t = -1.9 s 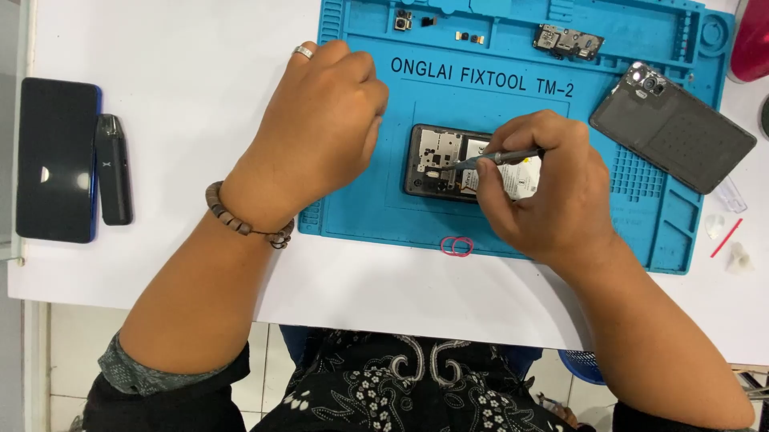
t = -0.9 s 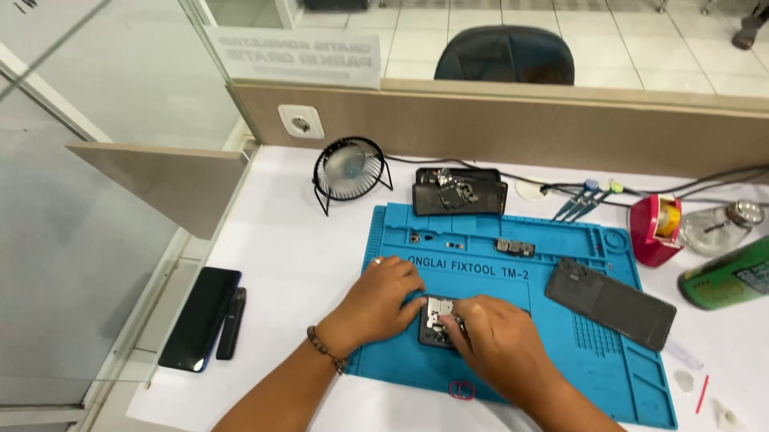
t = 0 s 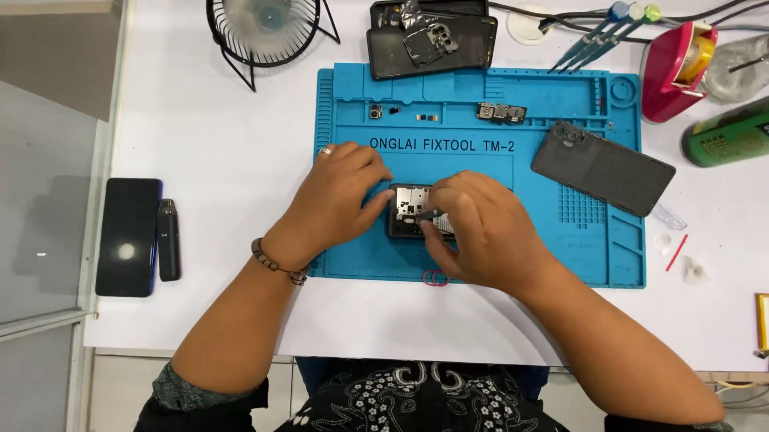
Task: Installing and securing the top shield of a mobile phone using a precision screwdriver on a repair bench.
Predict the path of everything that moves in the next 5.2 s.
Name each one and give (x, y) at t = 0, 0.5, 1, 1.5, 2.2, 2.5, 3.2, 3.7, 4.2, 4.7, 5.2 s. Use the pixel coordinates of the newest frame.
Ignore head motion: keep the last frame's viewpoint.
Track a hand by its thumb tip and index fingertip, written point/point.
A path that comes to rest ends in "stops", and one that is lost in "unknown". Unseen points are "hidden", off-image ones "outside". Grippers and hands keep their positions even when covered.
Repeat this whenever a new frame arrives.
grey precision screwdriver: (429, 215) (421, 207) (418, 206) (425, 204) (423, 205) (425, 205) (422, 206) (419, 206) (418, 207) (428, 203) (449, 184)
right hand: (426, 212)/(429, 207) (430, 206)/(425, 203) (422, 204)/(424, 205) (422, 199)/(432, 201) (420, 201)/(428, 202) (413, 207)/(423, 196) (415, 203)/(434, 197) (423, 207)/(421, 204) (423, 207)/(419, 204) (425, 201)/(433, 195) (448, 183)/(475, 176)

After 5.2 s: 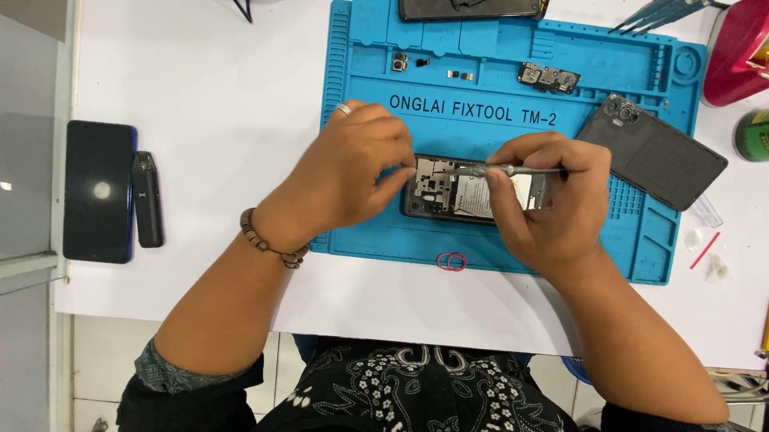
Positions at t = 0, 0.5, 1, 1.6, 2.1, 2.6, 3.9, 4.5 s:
grey precision screwdriver: (495, 170) (455, 181) (436, 191) (432, 186) (433, 187) (439, 188) (442, 189) (433, 197)
left hand: (408, 170)/(406, 173) (358, 147)/(354, 154) (363, 123)/(360, 118) (372, 148)/(375, 93) (375, 132)/(372, 70) (387, 159)/(370, 65) (388, 136)/(373, 68) (394, 148)/(385, 84)
right hand: (493, 168)/(530, 164) (451, 184)/(478, 164) (422, 188)/(444, 193) (426, 189)/(447, 190) (424, 190)/(446, 194) (418, 198)/(459, 195) (418, 199)/(463, 193) (407, 212)/(449, 193)

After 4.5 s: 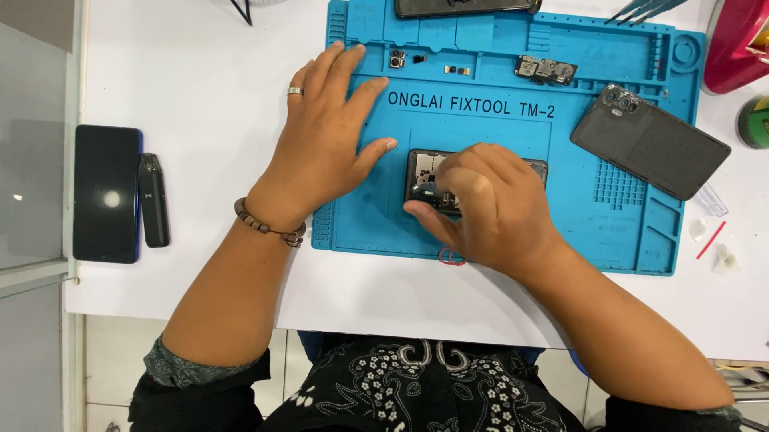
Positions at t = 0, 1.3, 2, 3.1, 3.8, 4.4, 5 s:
grey precision screwdriver: (430, 188) (440, 183) (448, 182) (446, 183) (442, 181) stops
left hand: (393, 144)/(383, 81) (405, 180)/(408, 109) stops
right hand: (406, 205)/(445, 184) (415, 198)/(455, 171) (426, 190)/(460, 178) (425, 192)/(464, 181) (433, 182)/(457, 181) (435, 181)/(454, 180) (442, 184)/(457, 179)

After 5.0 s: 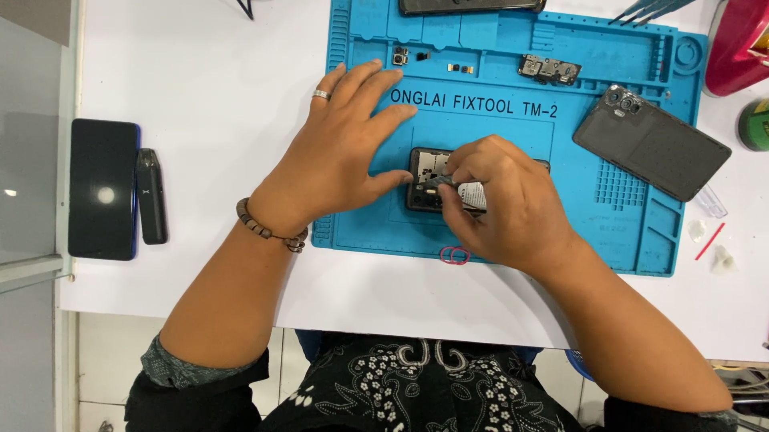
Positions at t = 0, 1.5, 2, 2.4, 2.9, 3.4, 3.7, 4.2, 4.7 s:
grey precision screwdriver: (442, 180) (451, 193) (456, 194) hidden hidden hidden hidden hidden hidden
left hand: (407, 178)/(412, 112) (410, 178)/(404, 137) (409, 185)/(414, 126) stops
right hand: (446, 183)/(461, 178) (427, 189)/(462, 190) (427, 201)/(466, 188) (451, 202)/(448, 203) (447, 194)/(455, 197) (435, 199)/(472, 206) (453, 204)/(454, 202) (450, 195)/(463, 199) (437, 203)/(470, 204)

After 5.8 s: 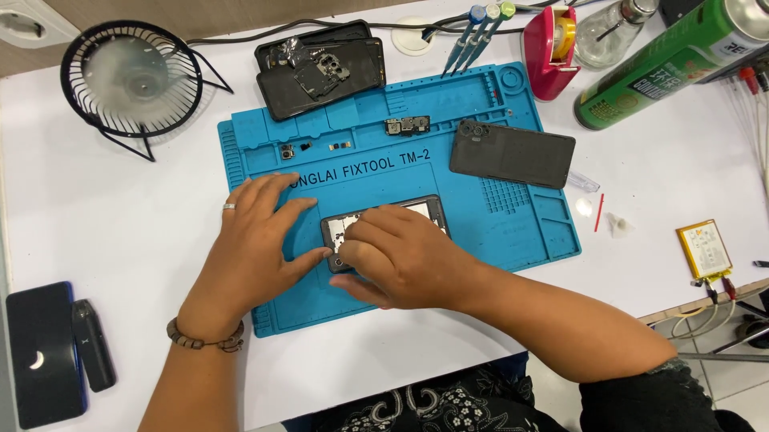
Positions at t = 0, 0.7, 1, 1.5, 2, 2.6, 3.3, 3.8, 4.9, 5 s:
right hand: (329, 279)/(349, 258) (330, 268)/(357, 257) (357, 265)/(339, 261) (343, 255)/(348, 259) (335, 260)/(354, 258) (338, 256)/(353, 260) (344, 260)/(344, 262) (343, 255)/(353, 261) (343, 251)/(359, 247) (349, 252)/(347, 251)

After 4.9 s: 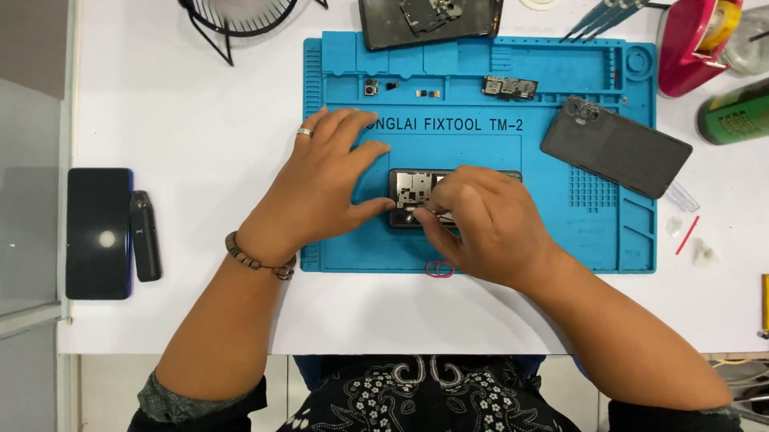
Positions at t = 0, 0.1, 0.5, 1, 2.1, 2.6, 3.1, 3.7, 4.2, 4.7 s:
grey precision screwdriver: (423, 209) (418, 211) (423, 207) (447, 194) (410, 219) (394, 221) hidden hidden hidden hidden
left hand: (387, 208)/(385, 152) (388, 208)/(384, 152) (387, 206)/(386, 150) (401, 219)/(399, 209) (352, 163)/(340, 172) (386, 219)/(391, 151) stops
right hand: (418, 207)/(441, 207) (427, 210)/(431, 209) (418, 208)/(438, 203) (437, 198)/(461, 189) (405, 217)/(421, 215) (414, 220)/(409, 223) (410, 221)/(412, 230) (410, 220)/(416, 230) (388, 238)/(420, 221) (409, 234)/(418, 236)

